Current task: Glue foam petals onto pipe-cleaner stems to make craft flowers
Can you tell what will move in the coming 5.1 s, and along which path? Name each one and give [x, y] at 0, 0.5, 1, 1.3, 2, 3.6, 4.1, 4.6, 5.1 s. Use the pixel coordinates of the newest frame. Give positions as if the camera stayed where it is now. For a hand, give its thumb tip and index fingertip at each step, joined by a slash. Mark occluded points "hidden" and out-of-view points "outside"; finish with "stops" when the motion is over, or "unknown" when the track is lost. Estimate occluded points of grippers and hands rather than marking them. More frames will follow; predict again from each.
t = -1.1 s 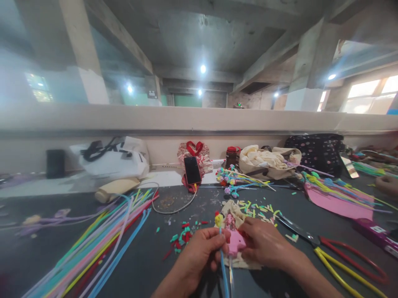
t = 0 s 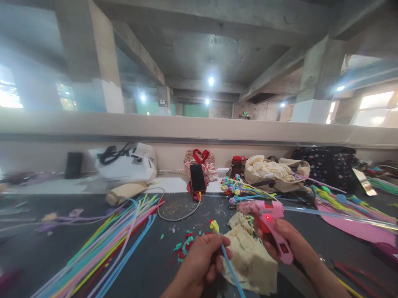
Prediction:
yellow and red flower on blue pipe-cleaner stem: [219, 237] [214, 234] [212, 234] [212, 232] [211, 232] [212, 230] [211, 230] [207, 226] [214, 227]
pink hot glue gun: [269, 215] [256, 235] [254, 235] [257, 234] [251, 236] hidden [246, 240] [247, 235] [239, 257]
left hand: [224, 234]/[230, 246] [220, 236]/[225, 242] [220, 235]/[223, 242] [219, 232]/[221, 241] [216, 234]/[214, 245] [216, 234]/[213, 242] [216, 232]/[213, 238] [212, 226]/[209, 235] [219, 228]/[214, 239]
right hand: [271, 221]/[258, 231] [254, 241]/[248, 261] [252, 242]/[248, 263] [254, 240]/[248, 258] [254, 250]/[248, 264] unknown

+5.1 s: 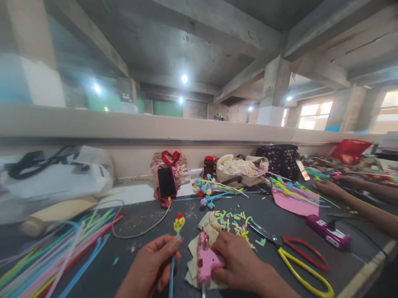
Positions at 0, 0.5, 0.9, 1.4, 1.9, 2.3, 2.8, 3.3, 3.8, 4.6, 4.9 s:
yellow and red flower on blue pipe-cleaner stem: [178, 237] [183, 239] [186, 240] [186, 241] [185, 241] [186, 240] [184, 242] [183, 246] [184, 244] [188, 252] [191, 256]
small yellow petal piece: hidden hidden hidden hidden hidden [230, 213] [216, 227] [191, 253] [192, 245] [195, 244] [196, 248]
left hand: [182, 237]/[178, 250] [188, 241]/[184, 253] [190, 242]/[186, 256] [190, 244]/[184, 255] [189, 243]/[185, 256] [190, 244]/[185, 255] [189, 243]/[187, 257] [188, 245]/[186, 269] [189, 244]/[188, 267] [187, 261]/[190, 270] [185, 264]/[190, 276]
right hand: [216, 275]/[215, 260] [252, 204]/[245, 204] [239, 216]/[238, 214] [237, 215]/[236, 211] [236, 213]/[235, 210] [235, 215]/[233, 216] [199, 250]/[197, 254] [194, 253]/[194, 258] [194, 250]/[196, 252] [201, 240]/[203, 246] [200, 241]/[201, 248]

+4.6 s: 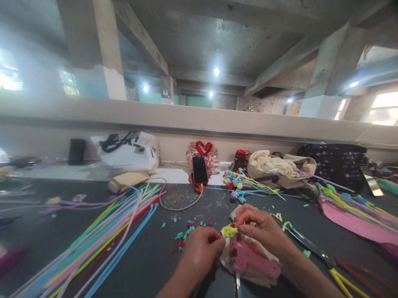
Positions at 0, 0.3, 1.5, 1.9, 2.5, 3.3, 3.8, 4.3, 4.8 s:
yellow and red flower on blue pipe-cleaner stem: [225, 236] [227, 240] [226, 237] [226, 236] [226, 236] [225, 235] [226, 229] [222, 225] [229, 230]
left hand: [224, 244]/[226, 253] [222, 245]/[226, 258] [225, 240]/[227, 254] [225, 239]/[226, 255] [226, 235]/[225, 249] [228, 235]/[226, 248] [227, 228]/[225, 239] [224, 224]/[215, 238] [229, 229]/[227, 244]
right hand: [239, 229]/[240, 235] [238, 229]/[238, 236] [234, 235]/[235, 240] [234, 234]/[236, 240] [240, 221]/[232, 219] [235, 236]/[231, 239] [240, 224]/[235, 219] [241, 220]/[234, 217] [238, 221]/[231, 219]

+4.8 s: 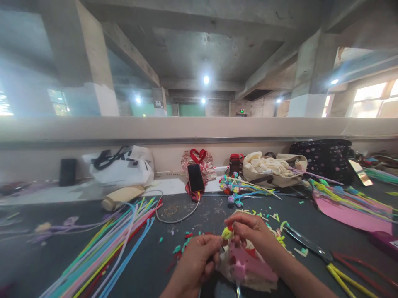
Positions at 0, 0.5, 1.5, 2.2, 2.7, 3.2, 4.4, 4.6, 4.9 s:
yellow and red flower on blue pipe-cleaner stem: [225, 238] [228, 242] [221, 235] [227, 245] [228, 245] [228, 244] [224, 241] [224, 240] [218, 235]
small yellow petal piece: hidden hidden hidden hidden hidden hidden [267, 212] [263, 209] [257, 215]
left hand: [224, 237]/[224, 252] [230, 244]/[227, 248] [223, 237]/[221, 244] [228, 239]/[235, 253] [236, 249]/[232, 259] [236, 248]/[231, 262] [232, 244]/[228, 258] [232, 243]/[228, 257] [225, 237]/[223, 248]
right hand: [233, 227]/[226, 225] [231, 227]/[231, 233] [233, 219]/[227, 221] [233, 224]/[234, 232] [232, 225]/[233, 233] [240, 215]/[235, 218] [271, 216]/[267, 212] [268, 213]/[264, 212] [244, 225]/[242, 226]

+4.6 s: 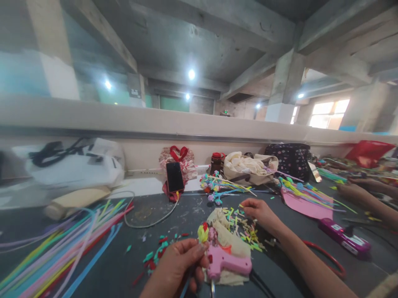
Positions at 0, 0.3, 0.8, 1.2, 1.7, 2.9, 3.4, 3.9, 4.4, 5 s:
yellow and red flower on blue pipe-cleaner stem: [201, 243] [195, 238] [190, 238] [196, 243] [197, 243] [195, 243] [186, 235] stops
pink hot glue gun: [221, 259] [221, 259] [221, 259] [221, 259] [221, 259] [247, 211] [226, 236] [225, 232] [225, 229] [222, 233]
small yellow petal piece: [241, 206] [234, 213] [220, 227] [203, 245] [206, 243] hidden hidden hidden hidden hidden
left hand: [209, 245]/[204, 260] [203, 239]/[199, 251] [197, 236]/[195, 247] [204, 242]/[199, 255] [205, 243]/[199, 256] [205, 244]/[201, 250] [194, 233]/[193, 241] [193, 232]/[191, 240] [195, 232]/[193, 240] [196, 229]/[193, 240]
right hand: [244, 211]/[241, 210] [222, 224]/[220, 225] [202, 240]/[203, 244] [206, 241]/[205, 246] [209, 238]/[209, 244] [249, 219]/[242, 222] [229, 250]/[226, 267] [225, 244]/[223, 264] [224, 242]/[223, 260] [222, 245]/[227, 265]

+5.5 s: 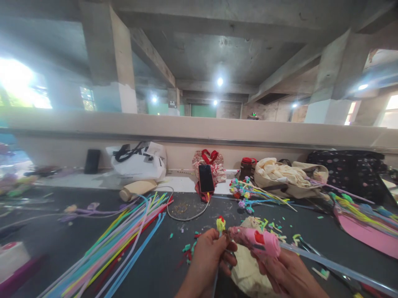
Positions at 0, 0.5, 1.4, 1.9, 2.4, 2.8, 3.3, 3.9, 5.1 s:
yellow and red flower on blue pipe-cleaner stem: [221, 233] [220, 234] [220, 232] [229, 241] [235, 248] [241, 259] [242, 263] [241, 261] [238, 249]
pink hot glue gun: [259, 243] [258, 243] [254, 257] [262, 265] stops
small yellow petal piece: hidden hidden [233, 234] [241, 244] [244, 235] [245, 250] [243, 257] [243, 256] hidden
left hand: [233, 233]/[228, 242] [233, 232]/[228, 242] [228, 232]/[236, 261] [238, 245]/[244, 278] [239, 264]/[250, 273] [245, 274]/[260, 293] [243, 282]/outside [253, 269]/outside [240, 256]/[251, 283]
right hand: [260, 255]/[263, 278] [260, 254]/[264, 279] [264, 265]/[261, 257] [250, 252]/[244, 249] [252, 235]/[250, 237] [253, 249]/[250, 255] [252, 255]/[250, 261] [252, 256]/[252, 262] [260, 233]/[250, 222]

